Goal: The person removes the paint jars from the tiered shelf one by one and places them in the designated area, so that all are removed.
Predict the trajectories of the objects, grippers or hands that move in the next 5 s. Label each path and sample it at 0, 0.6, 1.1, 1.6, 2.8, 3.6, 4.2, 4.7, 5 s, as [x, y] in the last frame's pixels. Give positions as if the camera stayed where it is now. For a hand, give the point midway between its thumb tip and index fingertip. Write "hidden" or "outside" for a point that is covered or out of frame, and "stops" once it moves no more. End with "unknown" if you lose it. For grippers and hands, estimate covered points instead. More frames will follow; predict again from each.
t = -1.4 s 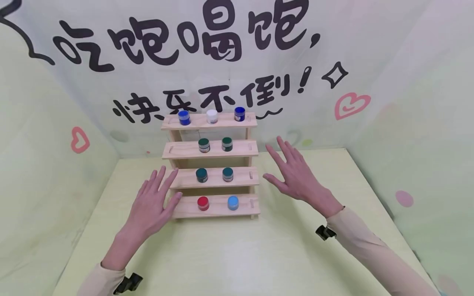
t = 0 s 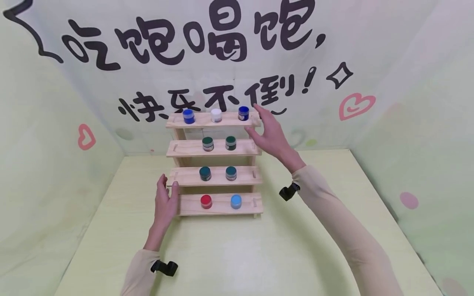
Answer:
dark blue paint jar: [244, 113] [244, 113] [244, 114] [245, 113] [276, 118] [289, 137] [287, 151] [283, 161] [281, 166]
right hand: [251, 115] [244, 110] [243, 110] [244, 111] [277, 116] [290, 137] [289, 150] [285, 161] [283, 166]

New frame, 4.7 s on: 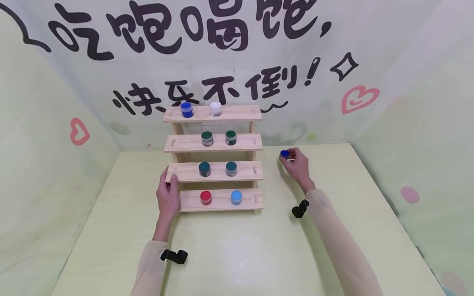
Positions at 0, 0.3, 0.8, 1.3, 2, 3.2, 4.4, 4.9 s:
right hand: [286, 155] [284, 160] [284, 162] [285, 151] [284, 126] [247, 101] [213, 102] [215, 106]

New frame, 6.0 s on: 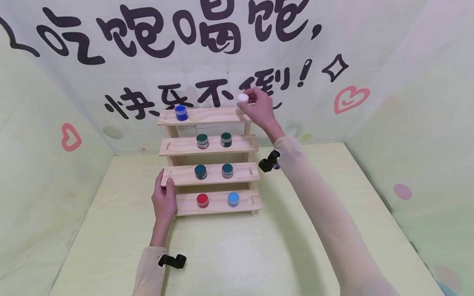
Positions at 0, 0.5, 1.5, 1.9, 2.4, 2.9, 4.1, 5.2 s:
white paint jar: [243, 100] [258, 98] [281, 113] [286, 123] [291, 138] [293, 151] [290, 164] [290, 164]
right hand: [242, 98] [258, 96] [281, 111] [287, 121] [292, 137] [294, 150] [291, 163] [288, 131]

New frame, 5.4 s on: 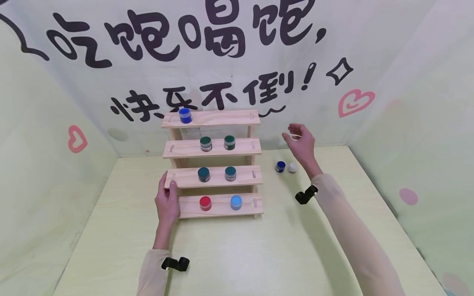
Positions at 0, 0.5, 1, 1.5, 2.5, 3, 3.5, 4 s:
right hand: [289, 129] [275, 117] [253, 107] [229, 105] [188, 107] [182, 110] [182, 111] [191, 109]

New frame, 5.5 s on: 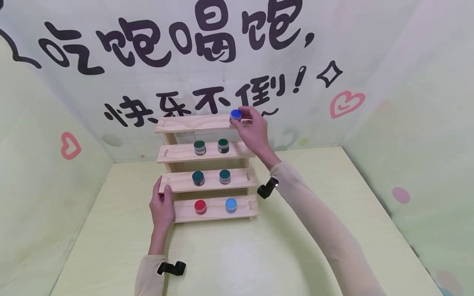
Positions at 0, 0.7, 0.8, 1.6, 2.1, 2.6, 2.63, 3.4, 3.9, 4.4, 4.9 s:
royal blue paint jar: [236, 117] [253, 117] [257, 118] [277, 125] [288, 132] [295, 143] [296, 144] [301, 160] [302, 165] [301, 168] [299, 170]
right hand: [235, 114] [255, 115] [258, 115] [280, 122] [290, 129] [299, 141] [299, 142] [303, 159] [305, 164] [305, 167] [304, 168]

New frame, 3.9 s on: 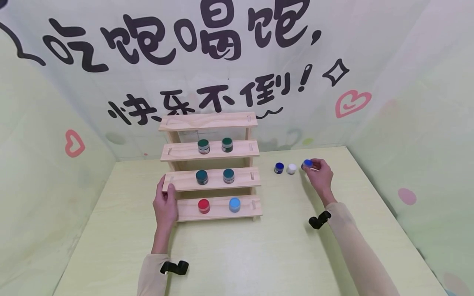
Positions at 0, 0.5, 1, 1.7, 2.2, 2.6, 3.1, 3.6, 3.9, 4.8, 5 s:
right hand: [310, 164] [309, 166] [308, 168] [308, 167] [309, 161] [302, 157] [289, 153] [275, 151] [265, 149] [239, 140] [235, 139]

